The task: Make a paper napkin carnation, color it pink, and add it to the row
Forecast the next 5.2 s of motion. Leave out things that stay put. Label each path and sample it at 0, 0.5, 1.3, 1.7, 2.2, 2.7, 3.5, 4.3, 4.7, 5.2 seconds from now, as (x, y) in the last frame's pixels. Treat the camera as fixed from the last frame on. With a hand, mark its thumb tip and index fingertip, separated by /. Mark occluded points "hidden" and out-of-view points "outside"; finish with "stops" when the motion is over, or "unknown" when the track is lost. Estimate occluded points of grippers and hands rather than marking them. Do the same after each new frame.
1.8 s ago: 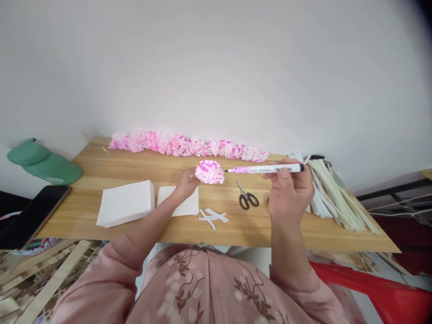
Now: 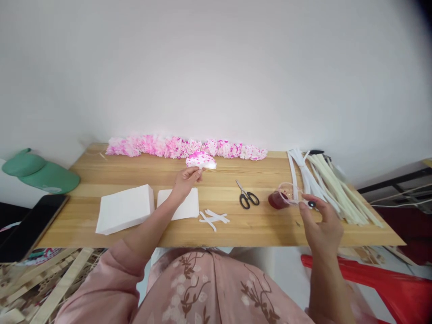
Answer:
pink and white paper carnation: (201, 161) (202, 166) (210, 173) (210, 175) (207, 174) (206, 178) (208, 174) (210, 174) (210, 175) (209, 178)
white marker pen with black end: (298, 202) (283, 192) stops
left hand: (203, 170)/(200, 179) (204, 174)/(200, 182) (210, 178)/(209, 180) (210, 181)/(207, 173) (204, 180)/(200, 177) (206, 182)/(204, 181) (207, 179)/(206, 176) (209, 177)/(209, 171) (207, 174)/(206, 176) (211, 179)/(209, 180)
right hand: (303, 203)/(306, 195) (245, 193)/(241, 184) (213, 178)/(214, 178) (211, 180)/(210, 176) (215, 176)/(214, 174) (211, 179)/(211, 179) (214, 178)/(213, 174) (214, 177)/(216, 176) (214, 178)/(216, 177) (212, 179)/(212, 180)

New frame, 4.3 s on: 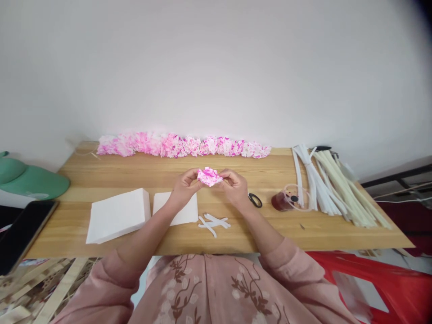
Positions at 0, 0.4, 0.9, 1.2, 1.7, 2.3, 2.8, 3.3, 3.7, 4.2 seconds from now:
left hand: (208, 181)/(208, 173) (206, 179)/(206, 179) (210, 183)/(208, 183) (207, 179)/(206, 179) (199, 172)/(199, 170) (203, 177)/(204, 175) (202, 176)/(202, 173) (201, 174)/(200, 172) (202, 177)/(201, 175) (199, 174)/(198, 171)
right hand: (214, 180)/(216, 179) (214, 182)/(216, 180) (211, 183)/(212, 183) (214, 181)/(213, 180) (214, 180)/(212, 169) (214, 180)/(212, 177) (216, 178)/(214, 176) (214, 179)/(213, 175) (213, 179)/(213, 176) (216, 179)/(214, 169)

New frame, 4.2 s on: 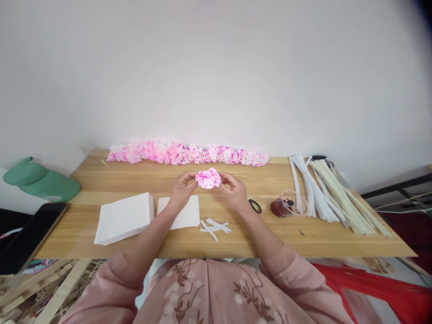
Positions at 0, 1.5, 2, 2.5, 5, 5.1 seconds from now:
pink and white paper carnation: (208, 178) (289, 153) (283, 157) (279, 161) (270, 162) (270, 162)
left hand: (201, 179)/(200, 176) (270, 158)/(270, 159) (275, 160)/(275, 165) (269, 161)/(268, 164) (259, 162)/(257, 164) (258, 162)/(260, 161)
right hand: (217, 184)/(215, 175) (297, 155)/(301, 155) unknown

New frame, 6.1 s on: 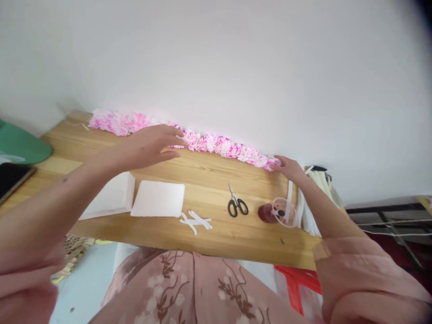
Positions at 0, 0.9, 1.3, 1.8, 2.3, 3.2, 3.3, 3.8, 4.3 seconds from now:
pink and white paper carnation: (273, 164) (267, 164) (266, 163) (263, 160) (264, 158) (263, 157) (263, 157) (266, 161) (267, 161)
left hand: (181, 152)/(187, 147) (235, 177)/(239, 177) (246, 168)/(250, 167) (247, 168)/(248, 172) (262, 166)/(261, 170) (258, 166)/(260, 165) (257, 169)/(258, 170) (244, 190)/(246, 189) (208, 200)/(218, 191)
right hand: (270, 166)/(274, 157) (267, 166)/(269, 158) (267, 166)/(268, 161) (265, 161)/(264, 156) unknown

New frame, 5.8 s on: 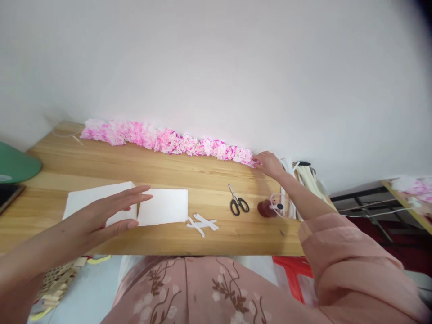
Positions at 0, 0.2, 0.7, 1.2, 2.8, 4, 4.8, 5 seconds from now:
left hand: (135, 220)/(148, 193) (133, 220)/(145, 194) (126, 225)/(139, 199) (119, 226)/(135, 200) (222, 168)/(220, 173) (225, 154)/(225, 157) stops
right hand: (255, 163)/(252, 160) (254, 163)/(253, 158) (247, 161)/(247, 151) (255, 162)/(253, 159) (248, 159)/(250, 160) (244, 159)/(245, 159) (268, 166)/(268, 155) (263, 166)/(264, 159)

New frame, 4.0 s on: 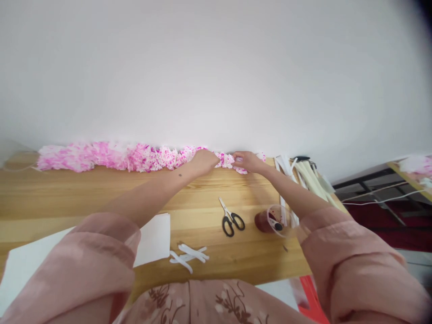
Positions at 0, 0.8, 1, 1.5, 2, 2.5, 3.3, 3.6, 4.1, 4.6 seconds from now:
pink and white paper carnation: (242, 166) (255, 163) (252, 165) (249, 162) (243, 166) (252, 167) stops
white paper napkin: (153, 238) (153, 238) (153, 238) (153, 238) (153, 238) (153, 238) (144, 232) (146, 230) stops
left hand: (210, 163)/(210, 166) (207, 164)/(210, 167) (207, 164)/(210, 168) (209, 166)/(215, 167) (176, 190)/(189, 180) (103, 301)/(125, 269) (129, 271)/(141, 260) (134, 258)/(142, 255) (131, 252)/(134, 255) (127, 243)/(130, 246)
right hand: (233, 164)/(234, 164) (260, 168)/(260, 155) (255, 168)/(256, 160) (250, 165)/(253, 155) (251, 169)/(249, 165) (257, 166)/(252, 166) (160, 258)/(158, 249) (160, 251)/(160, 252) (161, 249)/(158, 247) (153, 253)/(160, 251)

